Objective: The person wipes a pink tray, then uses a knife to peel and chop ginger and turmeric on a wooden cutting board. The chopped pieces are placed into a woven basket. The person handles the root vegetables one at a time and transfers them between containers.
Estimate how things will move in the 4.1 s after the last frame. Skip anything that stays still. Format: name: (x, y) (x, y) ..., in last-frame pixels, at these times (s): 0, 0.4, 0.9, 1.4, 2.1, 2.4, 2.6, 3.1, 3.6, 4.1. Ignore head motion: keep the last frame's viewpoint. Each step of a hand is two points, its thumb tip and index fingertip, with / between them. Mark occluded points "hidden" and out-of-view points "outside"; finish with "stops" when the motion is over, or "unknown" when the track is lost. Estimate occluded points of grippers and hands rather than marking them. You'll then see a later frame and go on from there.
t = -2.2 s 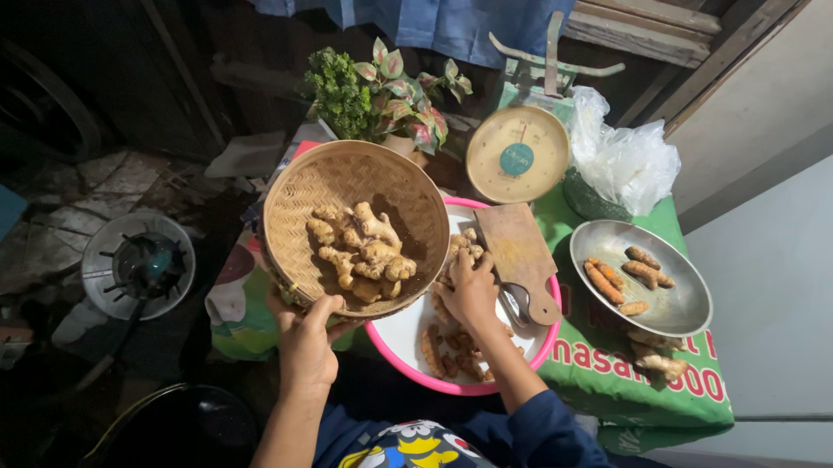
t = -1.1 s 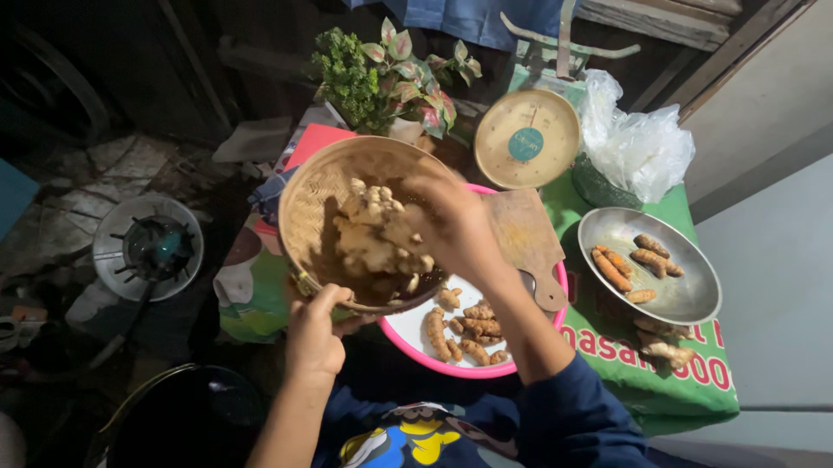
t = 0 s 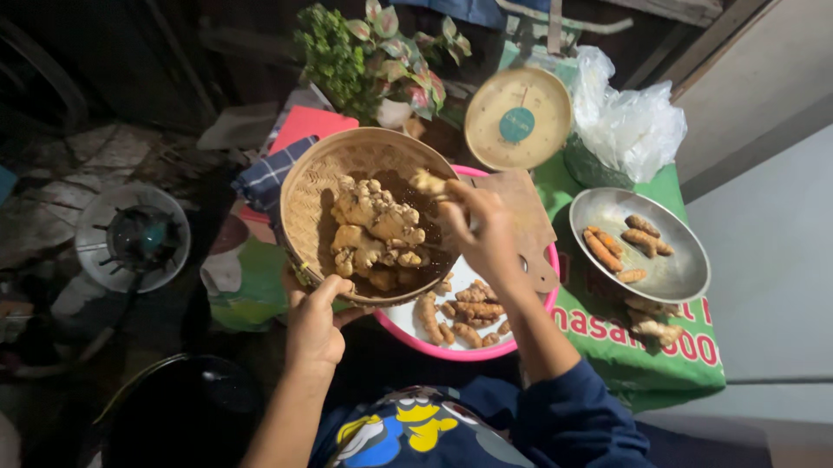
woven bamboo basket: (371, 216) (376, 219) (378, 222) (376, 226) (373, 224) (373, 219) (376, 217) (374, 225) (384, 235) (386, 233)
handful of turmeric roots: (475, 308) (475, 308) (456, 315) (511, 243) (424, 210) hidden hidden hidden hidden hidden
long turmeric roots: (429, 320) (429, 320) (429, 320) (429, 320) (429, 320) (429, 320) (429, 320) (426, 327) (513, 187) (437, 215)
short turmeric piece: (505, 326) (505, 326) (505, 326) (505, 326) (505, 326) (497, 326) (491, 329) (475, 339) (458, 349) (458, 349)
left hand: (343, 280)/(316, 251) (344, 286)/(304, 247) (345, 283)/(339, 263) (346, 285)/(317, 250) (343, 287)/(308, 251) (342, 283)/(315, 249) (346, 279)/(325, 251) (348, 282)/(316, 249) (355, 286)/(342, 258) (355, 287)/(337, 257)
right hand: (445, 208)/(450, 183) (480, 269)/(483, 235) (453, 342)/(451, 291) (489, 257)/(503, 230) (501, 247)/(498, 222) (493, 340)/(497, 316) (470, 284)/(464, 273) (417, 317)/(412, 289) (494, 210)/(511, 168) (506, 224)/(502, 213)

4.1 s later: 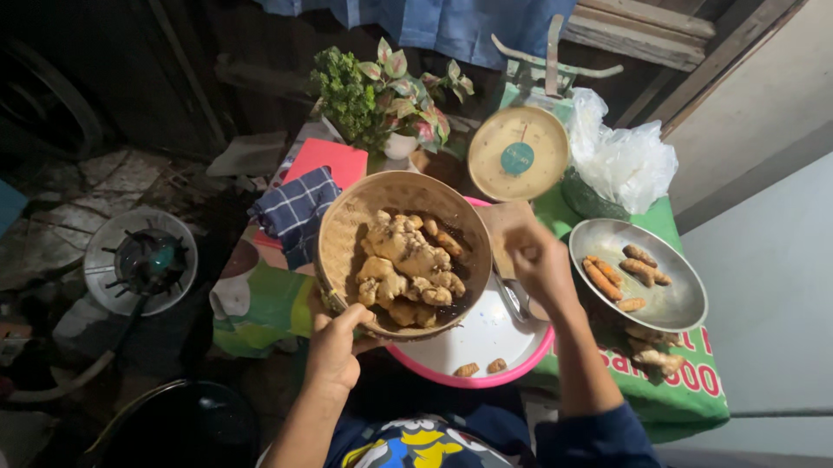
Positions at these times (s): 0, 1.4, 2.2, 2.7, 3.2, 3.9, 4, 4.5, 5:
woven bamboo basket: (404, 255) (439, 259) (719, 124) (657, 148) stops
wooden cutting board: (509, 241) (509, 241) (509, 241) (509, 241) (509, 241) (484, 246) (471, 253) (450, 273) (444, 263)
shallow steel bowl: (638, 277) (638, 277) (638, 277) (638, 277) (638, 277) (638, 277) (638, 277) (640, 276) (602, 270)
left hand: (367, 308)/(349, 280) (382, 312)/(378, 287) (402, 293)/(405, 268) (417, 295)/(419, 277) (450, 303)/(446, 282) (441, 286)/(425, 269) (426, 283)/(411, 266) (417, 291)/(388, 255) (449, 330)/(451, 294)
right hand: (512, 250)/(507, 239) (503, 271)/(485, 262) (714, 185)/(700, 170) (660, 176)/(652, 178) (674, 196)/(659, 205) (460, 323)/(460, 298) (438, 325)/(445, 306) (627, 289)/(608, 291) (576, 317)/(569, 311)

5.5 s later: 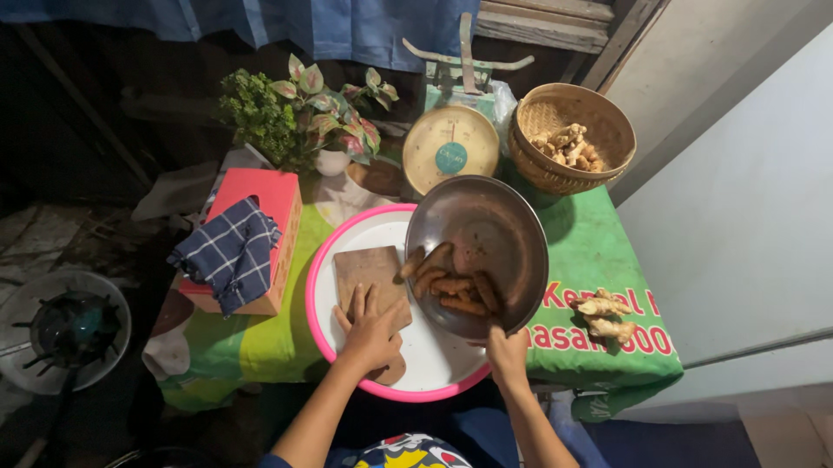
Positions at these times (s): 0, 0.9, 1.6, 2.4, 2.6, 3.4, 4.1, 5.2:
wooden cutting board: (372, 296) (373, 292) (375, 290) (372, 288) (372, 289) (371, 283) (396, 270) (578, 279)
shallow steel bowl: (476, 257) (565, 253) (587, 243) (583, 248) stops
pale ginger root: (610, 329) (610, 329) hidden hidden (627, 329) (461, 336) hidden hidden
branched ginger root: (603, 306) hidden hidden hidden (616, 316) (459, 326) hidden (411, 320)
left hand: (395, 341)/(403, 304) (395, 336)/(406, 306) (396, 335)/(407, 306) (394, 335)/(405, 302) (394, 334)/(406, 303) (386, 317)/(378, 294) (415, 330)/(401, 301) (372, 328)/(377, 311)
right hand: (495, 319)/(485, 309) (536, 313)/(524, 311) (601, 261)/(593, 262) (567, 304)/(626, 301) (579, 309)/(615, 302) (442, 362)/(449, 315) (428, 312)/(413, 289) (597, 299)/(606, 294)

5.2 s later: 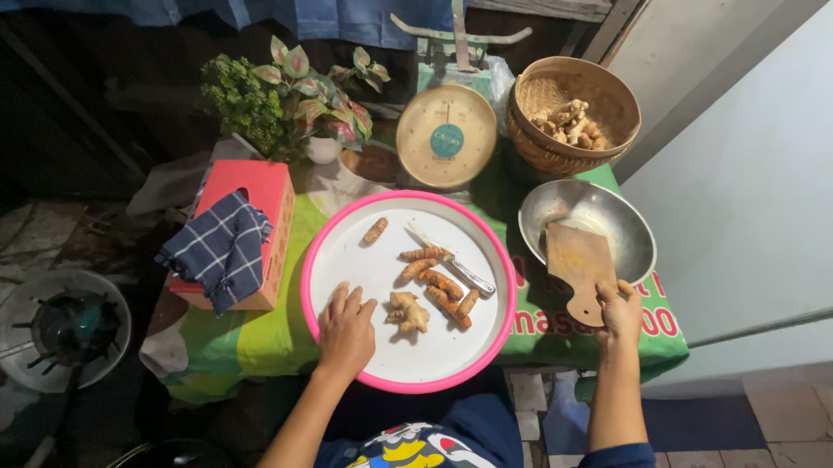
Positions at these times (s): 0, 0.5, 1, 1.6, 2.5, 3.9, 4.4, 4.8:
wooden cutting board: (581, 264) (574, 266) (623, 280) (657, 262) (592, 259) (570, 233) (347, 300) (362, 303)
steel knife: (452, 263) (452, 263) (452, 263) (452, 263) (452, 263) (452, 263) (452, 263) (443, 242)
shallow steel bowl: (587, 234) (585, 232) (596, 250) (636, 235) (590, 237) stops
pale ginger root: hidden hidden hidden hidden (345, 291) (410, 263) (398, 264) (398, 264)
branched ginger root: (407, 312) (407, 312) (407, 312) (407, 312) (407, 312) (438, 273) (426, 275) (430, 278)
left hand: (367, 322)/(373, 304) (370, 321)/(374, 304) (372, 320)/(375, 303) (373, 320)/(376, 303) (374, 325)/(365, 293) (418, 290)/(404, 265) (340, 299)/(296, 270) (357, 303)/(308, 271)
right hand: (600, 284)/(609, 279) (609, 282)/(613, 279) (651, 302)/(650, 296) (686, 290)/(689, 277) (608, 290)/(630, 286) (554, 293)/(572, 279) (409, 309)/(401, 300) (446, 277)/(442, 260)

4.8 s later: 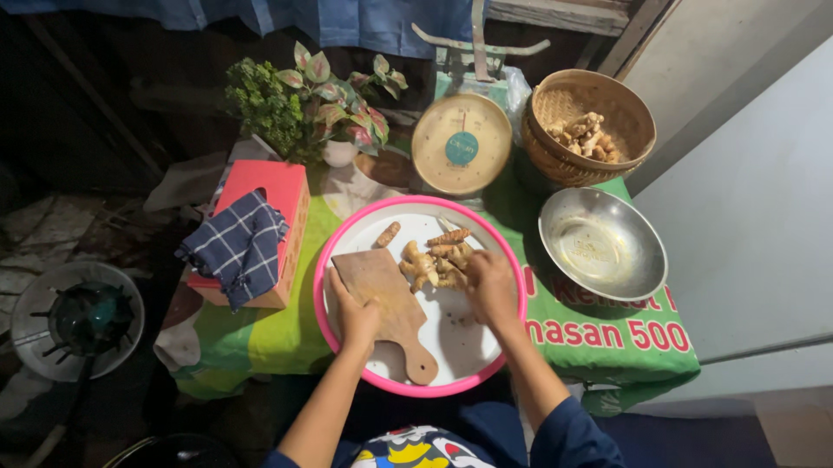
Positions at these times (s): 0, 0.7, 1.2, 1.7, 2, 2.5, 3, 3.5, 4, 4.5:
steel knife: (466, 242) (508, 260) (402, 281) (474, 241) (456, 264) (425, 297) (407, 301) (408, 301) (406, 299) (408, 294)
pale ginger root: (418, 265) (418, 265) (418, 265) (440, 255) (406, 283) (389, 291) (379, 291) (379, 287) stops
left hand: (375, 300)/(329, 267) (406, 318)/(371, 279) (412, 326)/(384, 288) (414, 322)/(394, 292) (399, 287)/(383, 264) (392, 306)/(371, 283) (393, 303)/(384, 281) (389, 307)/(374, 272) stops
right hand: (464, 278)/(461, 261) (505, 274)/(507, 251) (419, 289)/(417, 261) (451, 268)/(453, 265) (438, 287)/(439, 294) (431, 327)/(439, 305) (425, 344)/(422, 313) stops

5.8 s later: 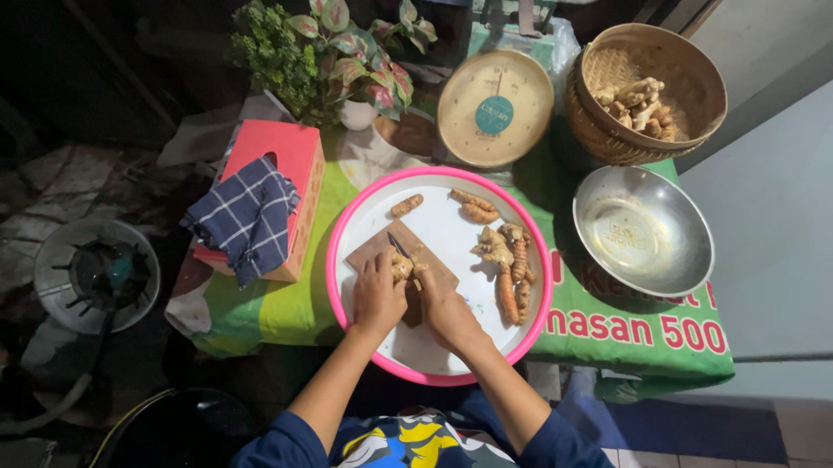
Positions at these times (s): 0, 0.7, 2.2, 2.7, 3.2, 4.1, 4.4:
steel knife: (407, 260) (480, 253) (427, 188) (499, 209) (452, 257) (447, 313) (448, 307)
pale ginger root: (402, 266) (397, 264) (400, 273) (408, 284) (394, 275) (408, 268) (405, 267)
branched ginger root: (492, 247) (492, 247) (421, 222) stops
cut ginger knob: hidden (449, 248) hidden hidden (444, 264) (456, 262) (456, 262)
left hand: (404, 281)/(392, 246) (409, 279)/(388, 245) (414, 285)/(386, 250) (416, 298)/(398, 260) (395, 282)/(387, 248) (402, 278)/(410, 269) (417, 287)/(409, 268)
right hand: (426, 292)/(419, 267) (491, 280)/(497, 274) (434, 204)/(425, 182) (519, 222)/(519, 220) (452, 277)/(464, 253) (475, 350)/(466, 319) (467, 353)/(461, 316)

